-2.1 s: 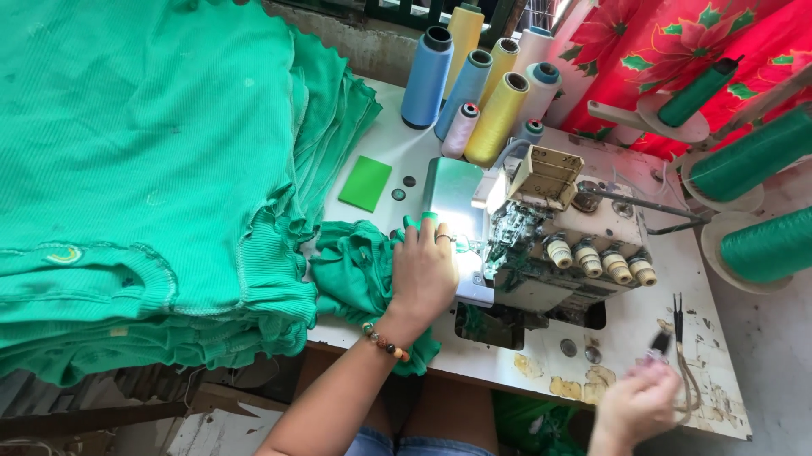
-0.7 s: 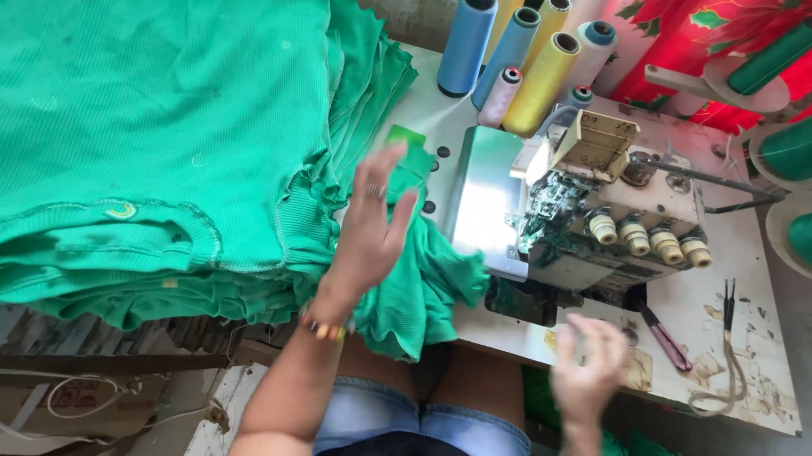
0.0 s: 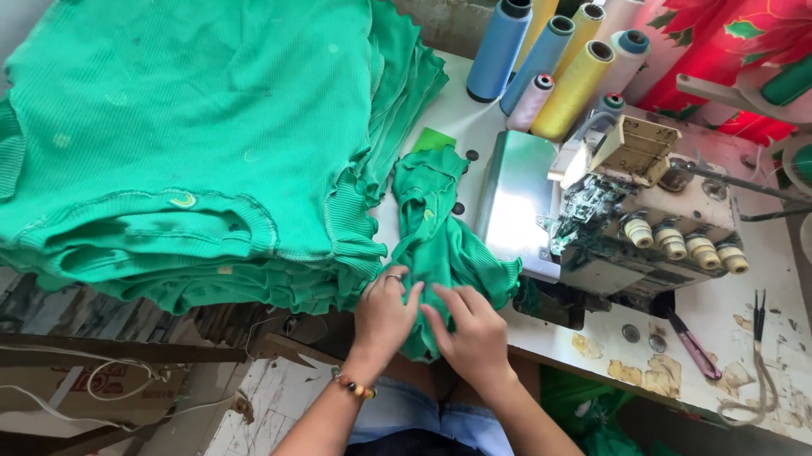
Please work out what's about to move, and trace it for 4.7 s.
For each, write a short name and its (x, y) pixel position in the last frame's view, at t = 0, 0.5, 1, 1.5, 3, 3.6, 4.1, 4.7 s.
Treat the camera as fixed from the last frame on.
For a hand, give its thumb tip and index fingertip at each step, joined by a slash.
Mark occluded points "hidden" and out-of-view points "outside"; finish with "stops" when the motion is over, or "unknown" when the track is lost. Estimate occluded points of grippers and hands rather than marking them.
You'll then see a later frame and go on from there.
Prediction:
green ribbed shirt: (438, 247) (430, 263) (427, 273) (439, 269) (482, 261) (475, 233) (483, 224) (483, 218)
left hand: (420, 285)/(406, 272) (235, 346)/(250, 347) (38, 454)/outside (399, 278)/(407, 286) (508, 307)/(491, 216) (532, 242)/(551, 219) (556, 231)/(558, 215) (551, 202)/(553, 193)
right hand: (425, 306)/(433, 289) (416, 345)/(438, 321) (447, 324)/(450, 321) (477, 293)/(481, 292) (513, 324)/(515, 335) (552, 269)/(564, 274) (560, 273)/(571, 268) (568, 260)/(575, 258)

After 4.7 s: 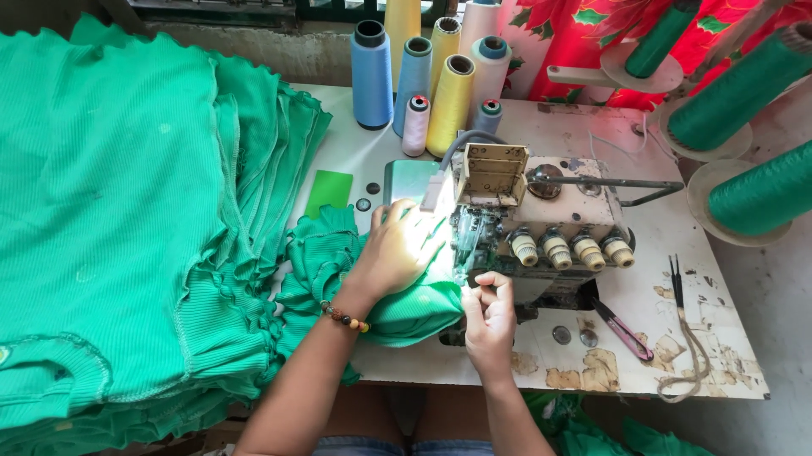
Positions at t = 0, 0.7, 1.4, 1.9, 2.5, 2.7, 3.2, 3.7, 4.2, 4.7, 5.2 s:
green ribbed shirt: (362, 279) (338, 285) (346, 279) (350, 268) (354, 289) (346, 288) (347, 281) (350, 288) (346, 288) (356, 292) (353, 289)
left hand: (439, 236)/(442, 224) (442, 304)/(429, 302) (418, 285)/(427, 288) (410, 260)/(423, 256) (447, 413)/(424, 369) (441, 320)/(428, 316) (430, 301)/(430, 276) (431, 306)/(414, 280) (416, 307)/(410, 307) (429, 386)/(421, 382) (441, 354)/(436, 338)
right hand: (469, 291)/(476, 287) (450, 309)/(467, 278) (467, 350)/(465, 338) (460, 323)/(455, 317) (445, 343)/(445, 330) (434, 360)/(440, 350) (460, 327)/(445, 322) (444, 314)/(446, 311) (441, 315)/(448, 312) (450, 320)/(451, 306) (440, 337)/(444, 313)

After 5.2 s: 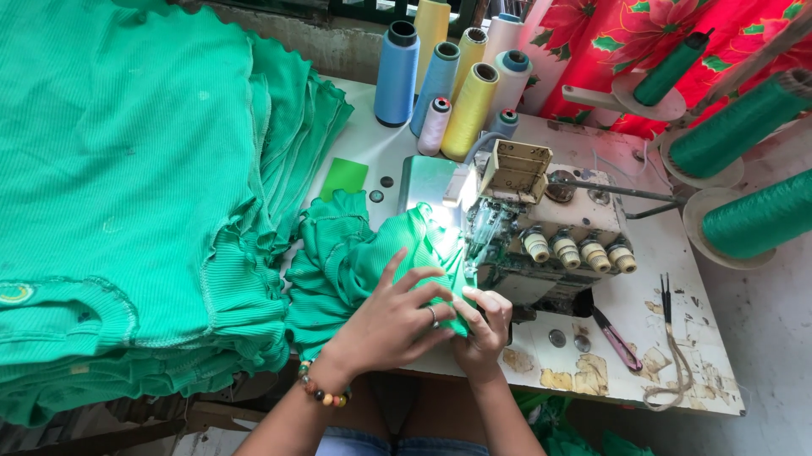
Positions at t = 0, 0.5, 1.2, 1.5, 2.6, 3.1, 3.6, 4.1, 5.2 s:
pink thread snips: (615, 339) (615, 339) (615, 339) (615, 339) (615, 339) (615, 339) (615, 339) (615, 339) (460, 261)
green ribbed shirt: (372, 266) (366, 258) (369, 276) (370, 275) (373, 279) (371, 280) (362, 277) (358, 270) (340, 276)
left hand: (455, 332)/(450, 318) (418, 272)/(415, 264) (449, 355)/(438, 354) (454, 335)/(458, 343) (449, 346)/(441, 357) (465, 341)/(465, 351) (464, 303)/(457, 283) (459, 264)/(444, 268) (424, 249)/(419, 232)
right hand: (450, 320)/(455, 299) (458, 301)/(453, 291) (457, 307)/(459, 297) (460, 314)/(463, 301) (460, 312)/(466, 288) (470, 313)/(463, 305) (468, 306)/(467, 298) (556, 305)/(562, 305) (465, 275)/(471, 264)

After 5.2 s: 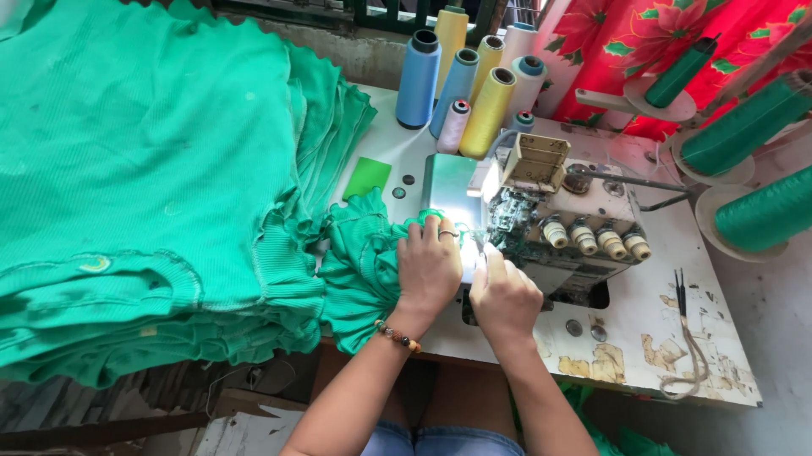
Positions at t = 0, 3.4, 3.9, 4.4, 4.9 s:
pink thread snips: (481, 250) (698, 349) stops
green ribbed shirt: (365, 266) (268, 186) stops
green ribbed shirt: hidden outside outside outside (463, 335)
left hand: (447, 238)/(443, 223) (420, 449)/(401, 447) (518, 454)/(510, 445) outside (470, 232)/(460, 237)
right hand: (485, 263)/(492, 253) outside outside outside (530, 442)/(527, 419)

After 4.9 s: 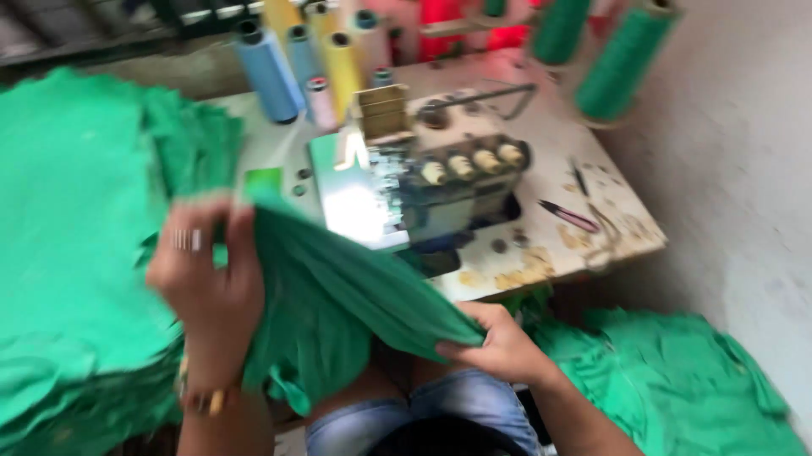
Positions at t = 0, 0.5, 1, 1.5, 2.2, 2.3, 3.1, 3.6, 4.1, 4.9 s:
green ribbed shirt: (336, 291) (305, 267) (335, 290) (329, 293) (338, 270) (338, 268) (328, 256) (324, 252) (322, 271) (328, 266)
left hand: (237, 208)/(239, 215) (385, 313)/(377, 305) (290, 240)/(291, 253) (366, 227)/(367, 218) (365, 191)/(363, 174) (360, 183)/(357, 168) (371, 235)/(349, 215) (309, 270)/(310, 268) (367, 248)/(357, 223) (352, 223)/(336, 213)
right hand: (437, 346)/(433, 328) (385, 301)/(383, 278) (427, 283)/(432, 296) (397, 256)/(369, 256) (390, 249)/(379, 242) (390, 249)/(378, 242) (391, 249)/(386, 241) (390, 252)/(384, 244) (386, 257)/(381, 247) (393, 243)/(393, 223)

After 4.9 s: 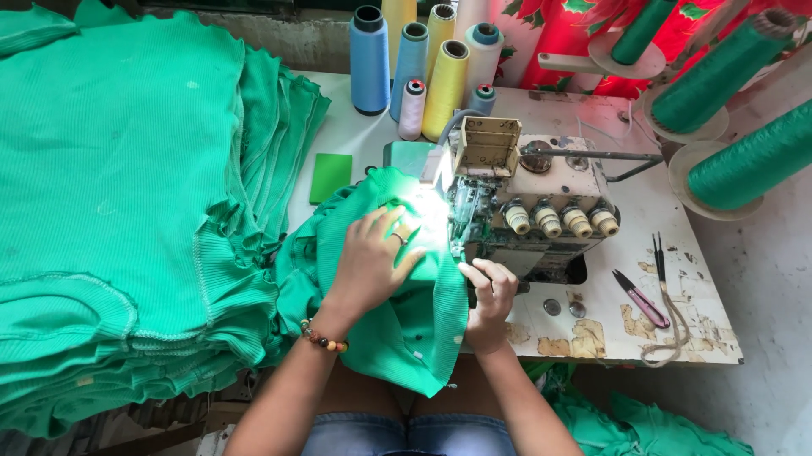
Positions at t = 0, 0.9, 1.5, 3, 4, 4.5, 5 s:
green ribbed shirt: (378, 279) (375, 265) (371, 256) (371, 249) (368, 252) (370, 250) (374, 221)
left hand: (422, 250)/(408, 233) (434, 256)/(411, 229) (429, 269)/(408, 236) (406, 340)/(401, 345) (446, 325)/(445, 325) (410, 331)/(420, 271) (319, 248)/(324, 222)
right hand: (452, 285)/(460, 266) (453, 292)/(447, 279) (447, 297)/(441, 280) (452, 286)/(454, 271) stops

